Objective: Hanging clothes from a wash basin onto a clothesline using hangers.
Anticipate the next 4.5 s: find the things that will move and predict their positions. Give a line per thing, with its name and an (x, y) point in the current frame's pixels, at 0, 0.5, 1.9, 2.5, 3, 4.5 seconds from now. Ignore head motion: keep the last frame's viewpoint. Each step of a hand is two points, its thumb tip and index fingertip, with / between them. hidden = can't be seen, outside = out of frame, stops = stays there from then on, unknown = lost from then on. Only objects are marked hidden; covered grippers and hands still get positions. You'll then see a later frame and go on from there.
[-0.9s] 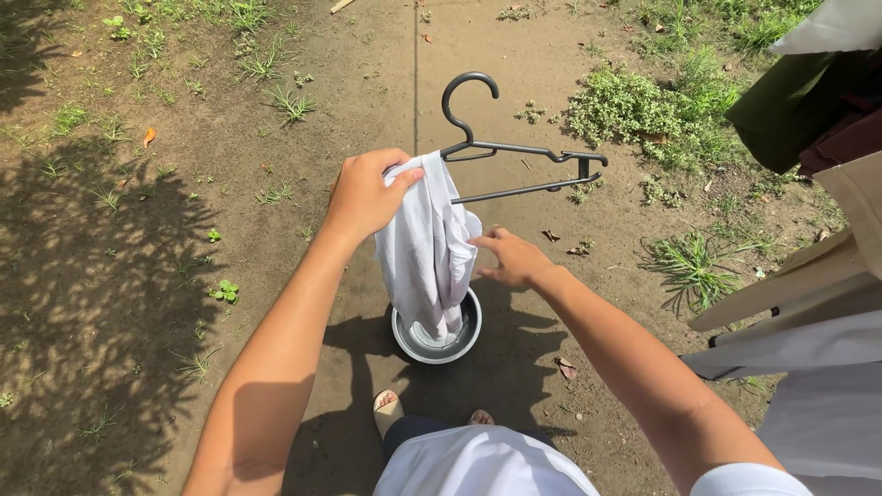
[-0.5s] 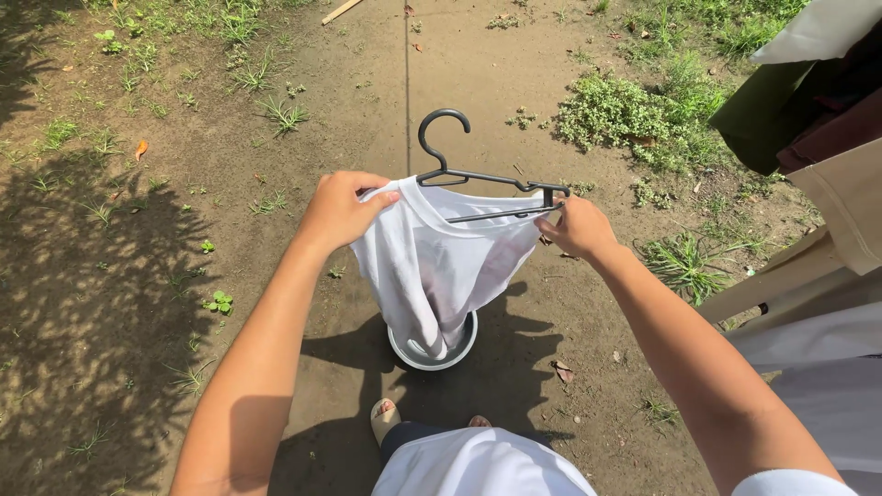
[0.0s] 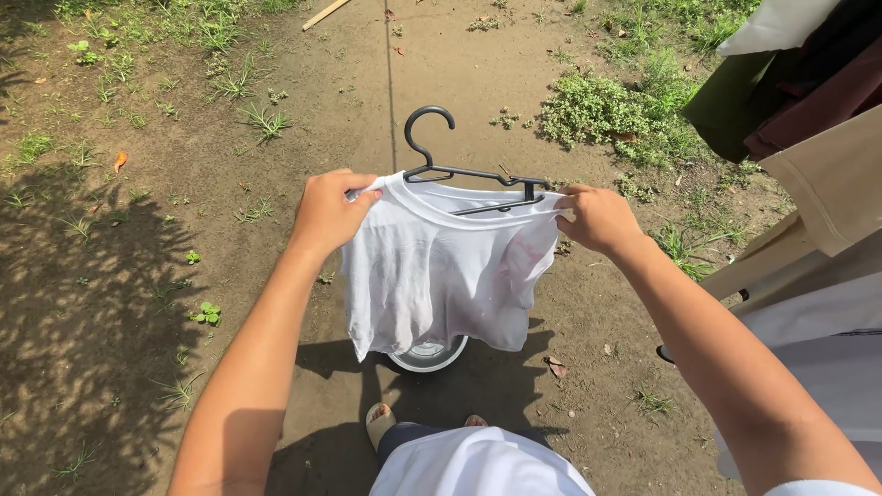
black plastic hanger: (431, 174) (441, 185) (479, 208) (484, 215) (467, 221) (474, 199)
white T-shirt: (444, 273) (447, 269) (486, 288) (475, 285) (470, 291) (466, 288)
left hand: (378, 193)/(378, 179) (388, 199)/(389, 185) (413, 223)/(411, 211) (410, 216)/(411, 210) (431, 224)/(429, 213) (415, 208)/(415, 195)
right hand: (559, 221)/(557, 211) (536, 224)/(535, 209) (535, 222)/(532, 215) (535, 227)/(531, 220) (522, 237)/(520, 228) (547, 216)/(546, 212)

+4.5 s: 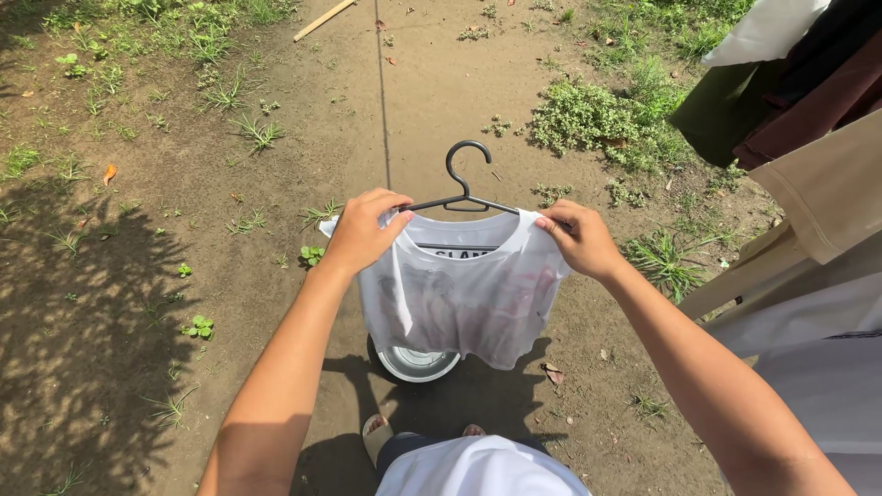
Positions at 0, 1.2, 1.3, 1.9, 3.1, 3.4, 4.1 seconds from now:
black plastic hanger: (466, 205) (444, 214) (445, 213) (415, 206) (456, 213) (450, 217) (437, 145)
white T-shirt: (459, 293) (445, 293) (446, 293) (438, 287) (465, 286) (459, 287) (397, 227)
left hand: (407, 214)/(407, 202) (435, 212)/(432, 207) (435, 213)/(432, 208) (406, 207)/(401, 200) (387, 238)/(386, 229) (392, 242)/(388, 234) (387, 175)/(389, 169)
right hand: (537, 221)/(536, 217) (518, 232)/(519, 226) (515, 239)/(518, 228) (544, 233)/(539, 229) (471, 206)/(472, 209) (465, 212)/(467, 216) (450, 151)/(453, 145)

